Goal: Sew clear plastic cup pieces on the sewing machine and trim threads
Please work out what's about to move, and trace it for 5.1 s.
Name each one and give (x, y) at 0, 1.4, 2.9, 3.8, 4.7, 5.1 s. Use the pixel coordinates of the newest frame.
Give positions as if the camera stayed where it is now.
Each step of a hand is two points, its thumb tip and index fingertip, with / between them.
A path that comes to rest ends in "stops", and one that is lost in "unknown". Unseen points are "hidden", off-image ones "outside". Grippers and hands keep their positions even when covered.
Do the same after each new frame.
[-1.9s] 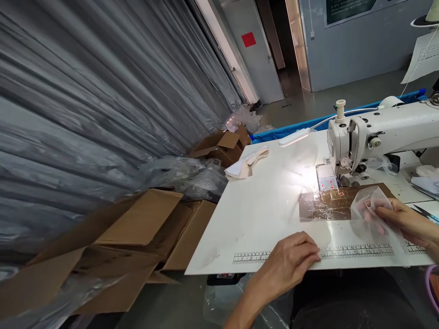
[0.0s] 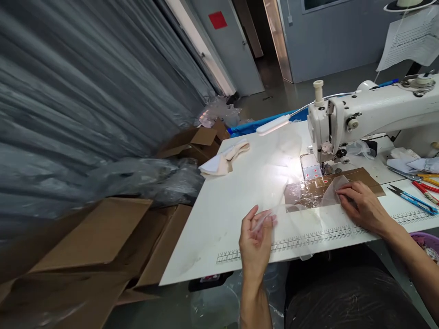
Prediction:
sheer cup piece: (336, 195) (337, 197) (344, 191) stops
sheer cup piece: hidden hidden (291, 314) (284, 328) hidden hidden
blue thread snips: (414, 199) (414, 199) (315, 256) (294, 280) (367, 212) (399, 182)
left hand: (271, 215)/(258, 206) (296, 206)/(294, 209) (291, 278)/(294, 273) (286, 290)/(291, 295) unknown
right hand: (340, 196)/(333, 194) (351, 187)/(348, 189) (306, 260)/(315, 275) (291, 276)/(300, 297) unknown

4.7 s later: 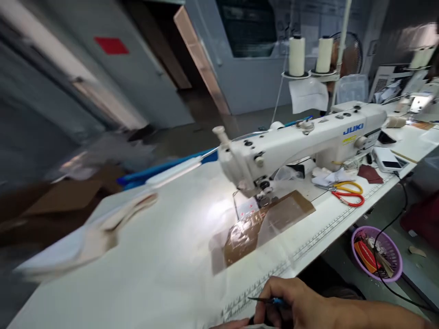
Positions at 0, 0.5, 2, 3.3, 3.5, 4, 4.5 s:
sheer cup piece: (281, 222) (281, 222) (299, 230) (306, 228) (292, 236) (294, 235) (292, 232)
sheer cup piece: hidden hidden (237, 248) (234, 260) (176, 274) (281, 241) (282, 239)
blue thread snips: (303, 237) (323, 198) (330, 202) stops

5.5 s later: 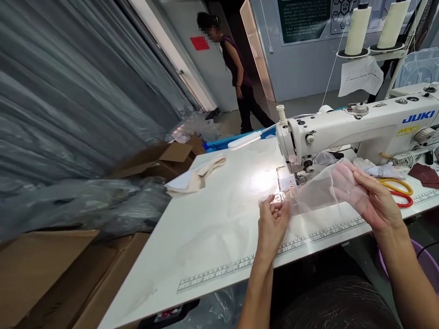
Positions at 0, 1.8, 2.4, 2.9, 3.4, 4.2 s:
sheer cup piece: (333, 187) (300, 209) stops
sheer cup piece: (324, 161) (324, 161) (327, 163) (326, 171) (331, 181) (293, 328)
right hand: (351, 173)/(346, 165) (321, 199)/(319, 189) (326, 165)/(328, 159) (320, 163)/(324, 164) (336, 185)/(331, 177) outside/(303, 311)

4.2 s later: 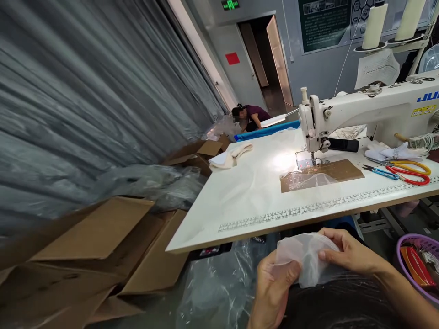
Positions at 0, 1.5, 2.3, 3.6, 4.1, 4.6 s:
sheer cup piece: (318, 181) (318, 181) (318, 181) (314, 181) (339, 226) (325, 248)
sheer cup piece: (305, 256) (316, 264) (309, 256) (308, 264) (304, 264) (299, 265)
left hand: (297, 260)/(302, 253) (313, 261)/(306, 245) (309, 262)/(305, 259) (305, 256)/(311, 251) (309, 256)/(304, 253) (305, 259)/(301, 254)
right hand: (316, 253)/(313, 248) (321, 249)/(315, 244) (323, 253)/(316, 247) (323, 175)/(326, 179) (339, 209)/(339, 208) (322, 237)/(319, 237)

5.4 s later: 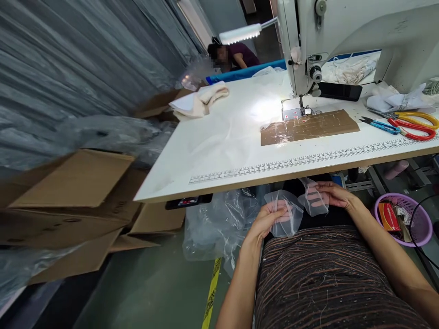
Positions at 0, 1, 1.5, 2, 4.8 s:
sheer cup piece: (314, 197) (319, 202) (322, 200) (322, 201) (329, 115)
sheer cup piece: (284, 213) (284, 211) (283, 207) (273, 209) (330, 195)
white fabric bundle: (396, 100) (396, 100) (396, 100) (396, 100) (392, 90)
left hand: (291, 209)/(287, 204) (289, 208)/(288, 200) (285, 207)/(285, 195) (279, 207)/(286, 190) (306, 173)/(308, 163)
right hand: (314, 190)/(310, 186) (319, 192)/(315, 187) (324, 191)/(320, 186) (324, 192)/(321, 190) (405, 101)/(400, 96)

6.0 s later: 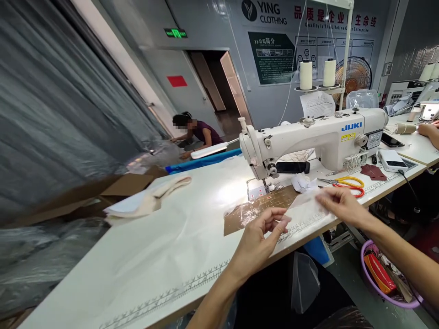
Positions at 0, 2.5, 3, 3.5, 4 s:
sheer cup piece: (305, 282) (285, 287) outside outside outside
left hand: (289, 221)/(289, 215) (283, 277)/(275, 273) (241, 327)/(238, 316) (192, 304)/(179, 277) (123, 241)/(109, 238)
right hand: (315, 195)/(318, 205) (304, 289)/(292, 282) (258, 312)/(254, 315) (273, 288)/(274, 273) (204, 272)/(199, 269)

